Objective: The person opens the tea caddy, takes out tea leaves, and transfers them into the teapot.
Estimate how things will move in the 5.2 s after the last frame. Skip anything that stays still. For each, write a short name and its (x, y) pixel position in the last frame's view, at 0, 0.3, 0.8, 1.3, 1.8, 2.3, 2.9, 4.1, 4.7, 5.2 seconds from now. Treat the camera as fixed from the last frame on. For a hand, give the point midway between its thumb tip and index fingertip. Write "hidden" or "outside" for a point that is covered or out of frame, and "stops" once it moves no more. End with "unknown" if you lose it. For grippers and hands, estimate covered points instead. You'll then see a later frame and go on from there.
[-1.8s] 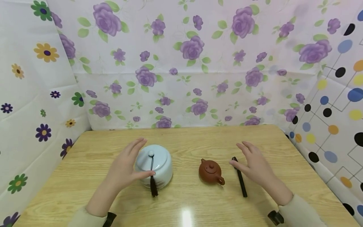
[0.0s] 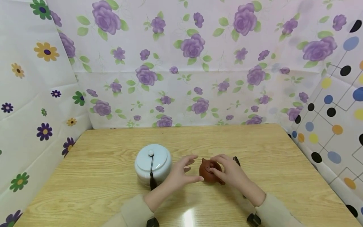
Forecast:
small brown clay teapot lid: (210, 167) (210, 167) (210, 167) (210, 167) (212, 170) (215, 189) (215, 206) (215, 210) stops
left hand: (199, 164) (202, 166) (205, 166) (205, 167) (205, 167) (205, 167) (205, 166) (197, 164) (172, 154) (155, 149)
right hand: (207, 164) (206, 164) (207, 164) (208, 163) (210, 167) (213, 187) (210, 203) (209, 201) (203, 189) (191, 178)

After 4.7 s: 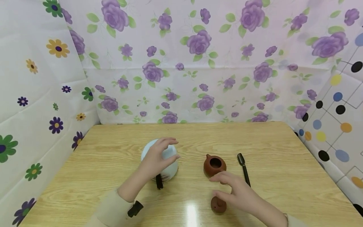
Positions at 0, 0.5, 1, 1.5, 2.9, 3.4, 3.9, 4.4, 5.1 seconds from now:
pale blue tea caddy lid with tassel: (152, 148) (152, 148) (152, 148) (152, 148) (159, 150) (159, 149) stops
left hand: (177, 149) (161, 144) (156, 143) (158, 145) (160, 145) (160, 145) (161, 145) (160, 145) (157, 144)
right hand: (207, 184) (196, 173) (186, 161) (176, 155) (167, 153) stops

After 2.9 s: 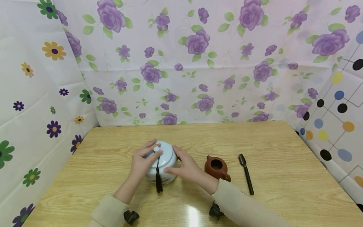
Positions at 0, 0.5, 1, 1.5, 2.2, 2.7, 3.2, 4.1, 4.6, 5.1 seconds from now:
pale blue tea caddy lid with tassel: (158, 154) (158, 153) (158, 151) (159, 151) (158, 150) (157, 151) (151, 152) (140, 173) (146, 194) (151, 206)
left hand: (160, 147) (160, 147) (160, 147) (159, 148) (156, 146) (154, 146) (148, 146) (139, 167) (146, 186) (153, 197)

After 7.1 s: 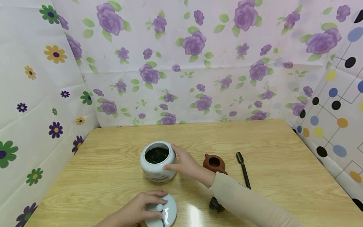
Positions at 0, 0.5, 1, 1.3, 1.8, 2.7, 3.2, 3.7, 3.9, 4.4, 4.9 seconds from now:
left hand: (164, 205) (162, 194) (158, 176) (155, 164) (152, 152) stops
right hand: (165, 154) (171, 151) (187, 149) (198, 149) (215, 150) (237, 163) (241, 171) (243, 176) (244, 176) (246, 178) (248, 174)

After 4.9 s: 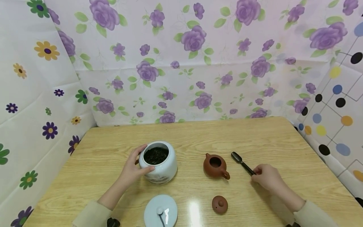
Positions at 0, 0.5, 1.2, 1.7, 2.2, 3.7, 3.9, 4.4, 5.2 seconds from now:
dark long-handled tea scoop: (247, 168) (248, 163) (249, 156) (252, 151) (250, 149) (229, 149) (228, 147) (219, 145) (193, 144)
right hand: (249, 173) (250, 167) (253, 157) (253, 152) (256, 149) (241, 141) (239, 140) (229, 136) (208, 136)

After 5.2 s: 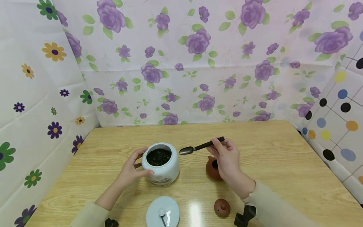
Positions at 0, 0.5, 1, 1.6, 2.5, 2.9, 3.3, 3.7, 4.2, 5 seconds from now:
dark long-handled tea scoop: (202, 146) (187, 143) (176, 142) (170, 143) (170, 147) (170, 147) (169, 147) (170, 147) (171, 146) (173, 146)
right hand: (211, 138) (193, 134) (177, 133) (165, 136) (167, 142) (168, 141) (169, 140) (172, 139) (175, 136) (177, 136)

